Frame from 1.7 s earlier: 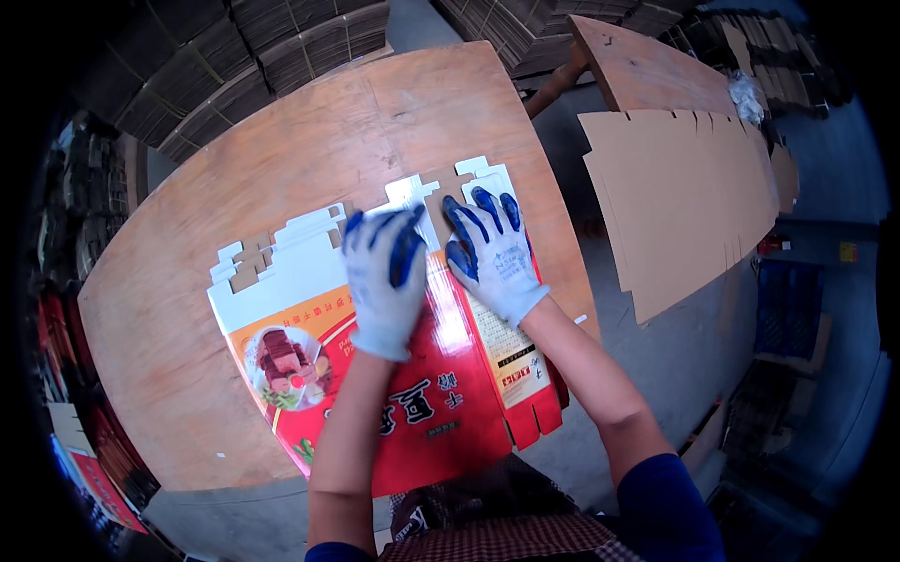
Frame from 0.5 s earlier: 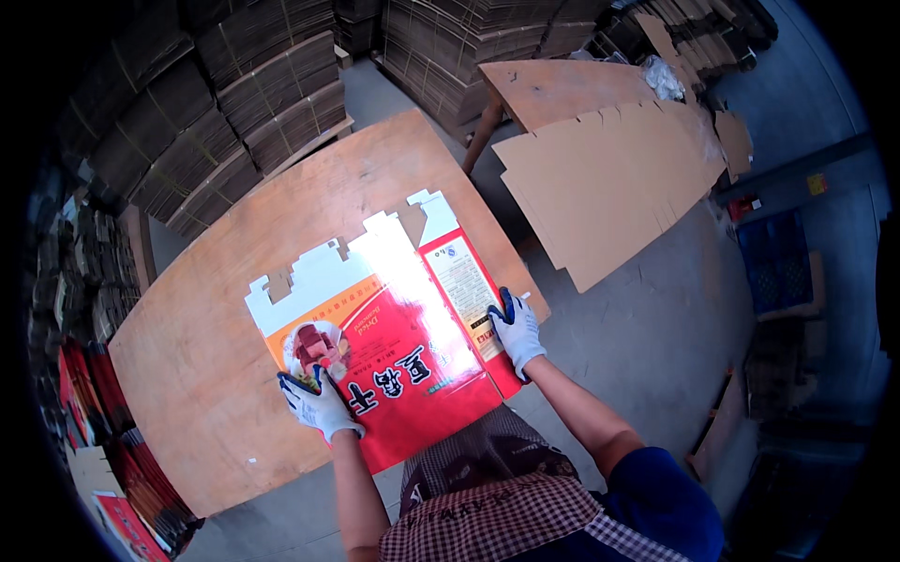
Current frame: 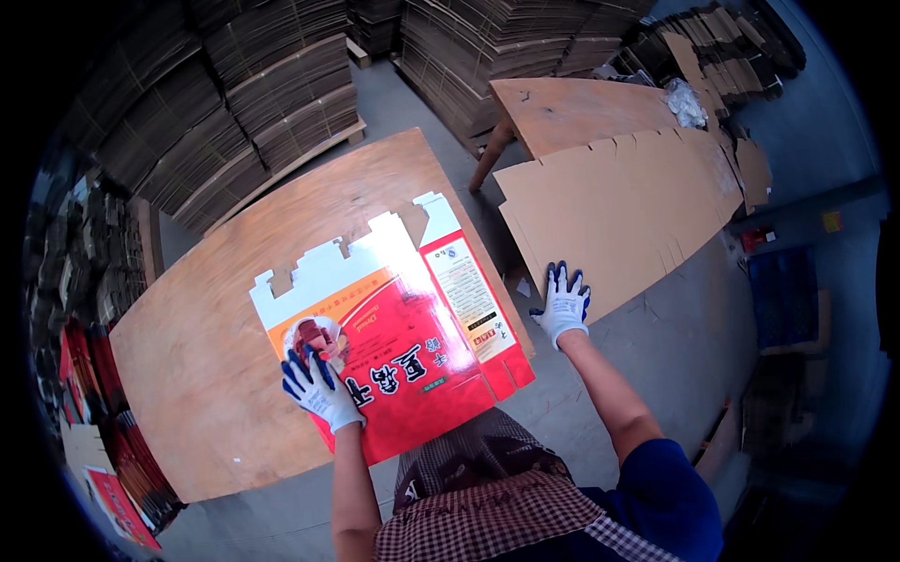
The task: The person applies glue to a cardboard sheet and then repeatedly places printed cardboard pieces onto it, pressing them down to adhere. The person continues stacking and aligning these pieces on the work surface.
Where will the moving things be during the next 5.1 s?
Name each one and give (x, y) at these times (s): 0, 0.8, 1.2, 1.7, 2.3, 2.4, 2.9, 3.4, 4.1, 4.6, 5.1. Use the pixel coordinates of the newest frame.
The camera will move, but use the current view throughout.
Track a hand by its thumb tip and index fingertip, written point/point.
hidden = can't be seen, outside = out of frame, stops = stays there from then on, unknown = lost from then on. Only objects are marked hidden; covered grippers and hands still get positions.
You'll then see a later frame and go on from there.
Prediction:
red printed cardboard carton: (394, 334) (320, 355) hidden hidden hidden hidden hidden hidden hidden hidden hidden
red printed cardboard carton: (626, 211) (479, 294) (403, 337) (422, 330) (396, 336) (397, 337) (391, 337) (398, 331) (396, 333) (288, 341) hidden
red printed cardboard carton: hidden (631, 210) (631, 210) (631, 210) (631, 210) (631, 210) (631, 210) (631, 210) (616, 218) (418, 337) (415, 332)
left hand: (325, 363)/(306, 350) (321, 363)/(307, 342) (312, 352)/(287, 334) (436, 320)/(415, 290) (437, 327)/(417, 305) (438, 326)/(417, 305) (439, 325)/(418, 303) (435, 323)/(412, 294) (365, 370)/(344, 343) (306, 376)/(314, 355) (429, 329)/(408, 297)
right hand: (542, 305)/(556, 265) (636, 337)/(637, 299) (493, 353)/(497, 326) (555, 270)/(556, 262) (448, 237)/(436, 213) (445, 244)/(431, 222) (436, 254)/(431, 233) (485, 361)/(490, 335) (629, 258)/(632, 223) (543, 322)/(543, 283) (489, 343)/(493, 317)

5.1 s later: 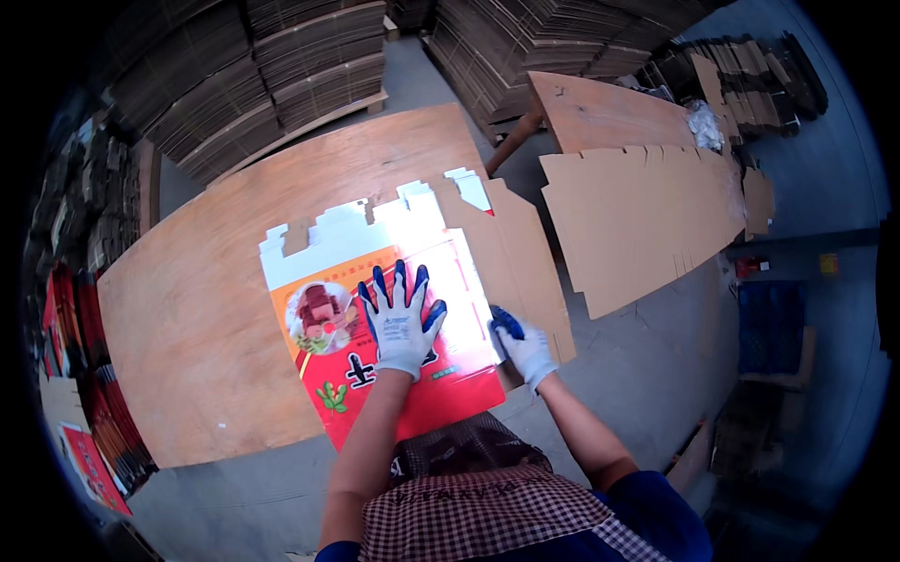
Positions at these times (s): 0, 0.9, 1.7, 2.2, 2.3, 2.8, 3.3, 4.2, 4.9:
red printed cardboard carton: (419, 312) (396, 310) (397, 310) (406, 307) (409, 306) (404, 311) (284, 290) hidden hidden
red printed cardboard carton: (644, 218) (644, 218) (644, 218) (638, 215) (649, 219) (665, 241) (401, 334) (406, 308) (394, 301)
left hand: (437, 310)/(419, 275) (443, 314)/(423, 284) (442, 313)/(423, 280) (433, 315)/(413, 279) (437, 315)/(417, 279) (367, 350)/(350, 322) (311, 347)/(293, 325) (434, 312)/(415, 276) (440, 315)/(420, 284)
right hand: (494, 331)/(500, 305) (456, 245)/(449, 217) (471, 286)/(479, 258) (559, 279)/(584, 246) (564, 280)/(587, 248) (760, 295)/(764, 249) (501, 325)/(506, 290) (537, 276)/(533, 261) (459, 240)/(454, 219)

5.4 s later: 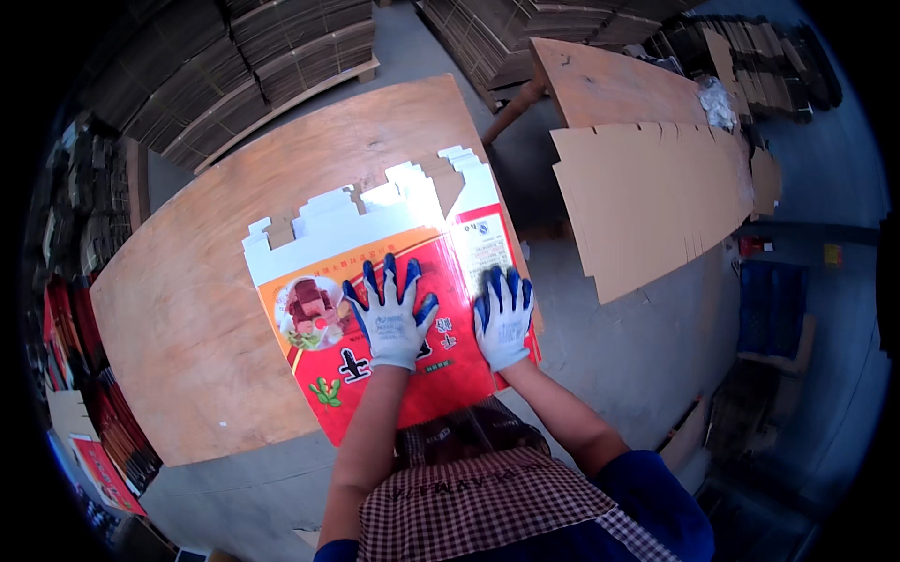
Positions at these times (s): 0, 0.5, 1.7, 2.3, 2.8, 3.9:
red printed cardboard carton: (391, 302) (410, 305) hidden hidden hidden hidden
red printed cardboard carton: (654, 200) (662, 196) (396, 321) (398, 317) (387, 309) (400, 312)
left hand: (434, 304)/(413, 267) (427, 303)/(406, 265) (341, 320)/(319, 298) (435, 302)/(409, 266) (437, 303)/(413, 271) (430, 303)/(404, 268)
right hand: (479, 302)/(488, 273) (572, 255)/(596, 220) (481, 327)/(490, 298) (541, 262)/(534, 247) (448, 229)/(443, 210) (550, 288)/(575, 260)

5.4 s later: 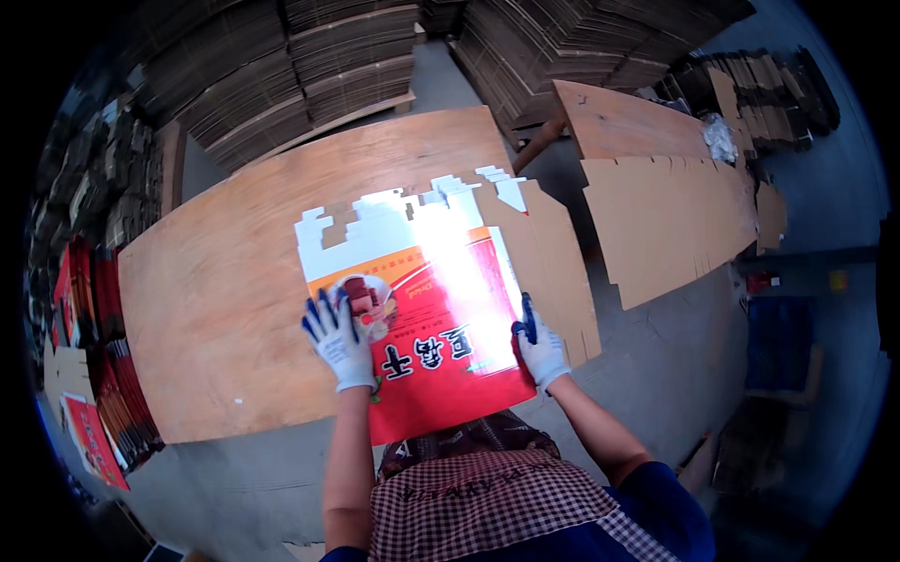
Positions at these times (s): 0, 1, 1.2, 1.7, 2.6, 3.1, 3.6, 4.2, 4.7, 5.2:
red printed cardboard carton: (443, 312) (430, 309) (428, 310) (429, 308) (467, 287) (478, 289) (361, 313) hidden hidden hidden
red printed cardboard carton: (668, 222) (668, 222) (668, 222) (668, 222) (668, 222) (682, 221) (525, 272) (450, 304) (439, 301) (433, 297)
left hand: (360, 319)/(345, 291) (458, 303)/(439, 265) unknown
right hand: (519, 331)/(529, 302) (496, 246)/(492, 216) (492, 246)/(487, 220) (490, 241)/(497, 215) (545, 277)/(559, 260) (627, 262)/(638, 239) (681, 295)/(681, 252) (550, 307)/(561, 285) (555, 273)/(554, 254) (496, 239)/(490, 212)

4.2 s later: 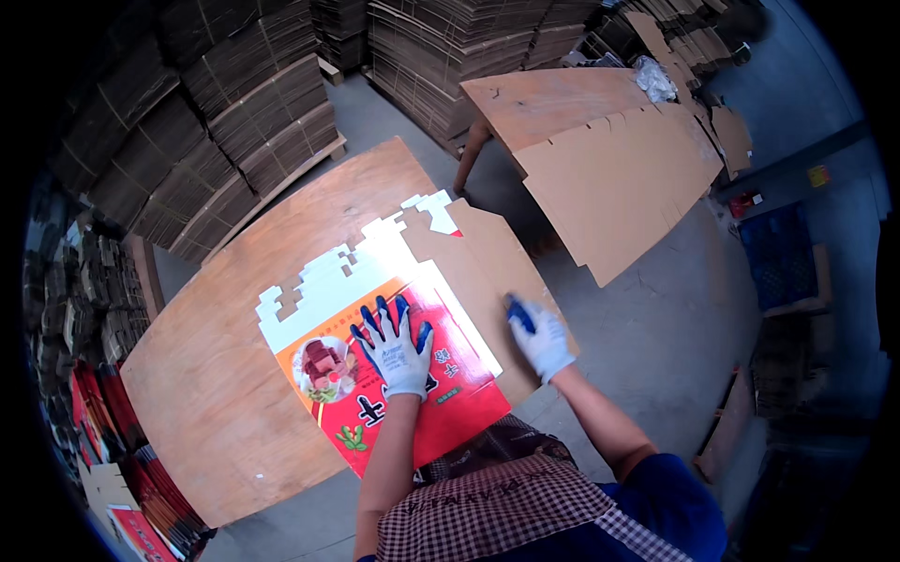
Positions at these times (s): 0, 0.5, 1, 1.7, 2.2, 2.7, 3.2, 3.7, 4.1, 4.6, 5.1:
red printed cardboard carton: (415, 344) (403, 346) (400, 342) (402, 344) (406, 343) (404, 345) (294, 342) hidden hidden hidden hidden
red printed cardboard carton: (622, 183) (622, 183) (622, 183) (622, 183) (624, 180) (618, 199) (401, 357) (413, 341) (405, 336) (395, 333) (392, 336)
left hand: (426, 333)/(399, 305) (432, 330)/(404, 301) (435, 330)/(408, 303) (433, 329)/(405, 302) (429, 333)/(402, 302) (342, 373)/(294, 366) (301, 379)/(301, 360) (435, 324)/(408, 293) (435, 325)/(408, 295) unknown
right hand: (516, 319)/(522, 292) (507, 286)/(502, 267) (443, 268)/(431, 243) (473, 343)/(471, 313) (565, 264)/(586, 227) (677, 225)/(676, 186) (521, 330)/(518, 298) (515, 313)/(518, 290) (537, 276)/(531, 261) (446, 267)/(441, 235) (442, 276)/(443, 247)

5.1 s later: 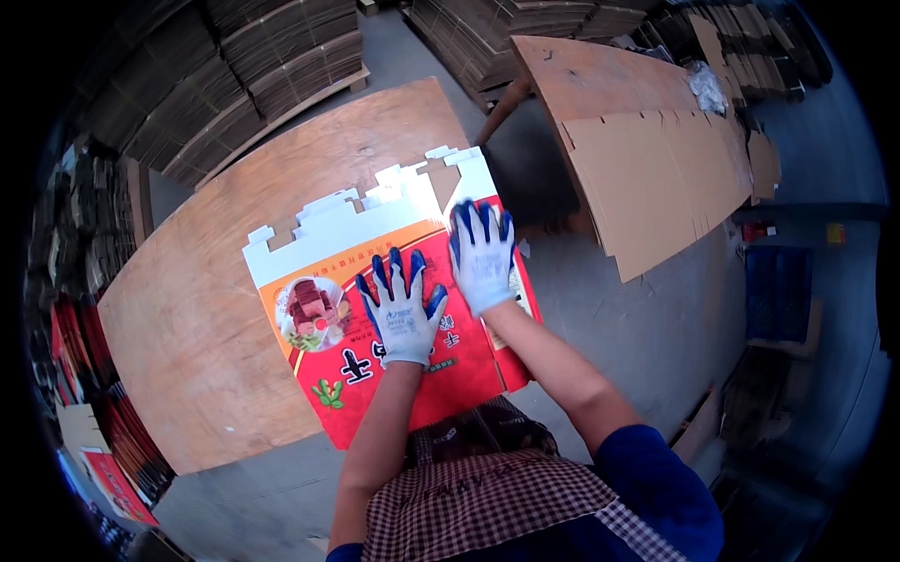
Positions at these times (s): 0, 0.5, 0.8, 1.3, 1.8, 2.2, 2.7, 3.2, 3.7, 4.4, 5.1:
red printed cardboard carton: (391, 306) (396, 314) (406, 310) (407, 301) (410, 297) (375, 310) (269, 292) hidden hidden hidden hidden
red printed cardboard carton: (658, 183) (658, 183) (658, 183) (670, 207) (672, 217) (631, 235) (416, 311) (414, 293) (401, 301) stops
right hand: (454, 242)/(461, 210) (513, 277)/(530, 262) (502, 250)/(516, 242) (556, 270)/(598, 241) (620, 285)/(626, 254) (786, 380)/(806, 316) (507, 314)/(510, 272) (502, 314)/(507, 286) (546, 266)/(536, 246) (448, 207)/(443, 189) (454, 205)/(444, 189)

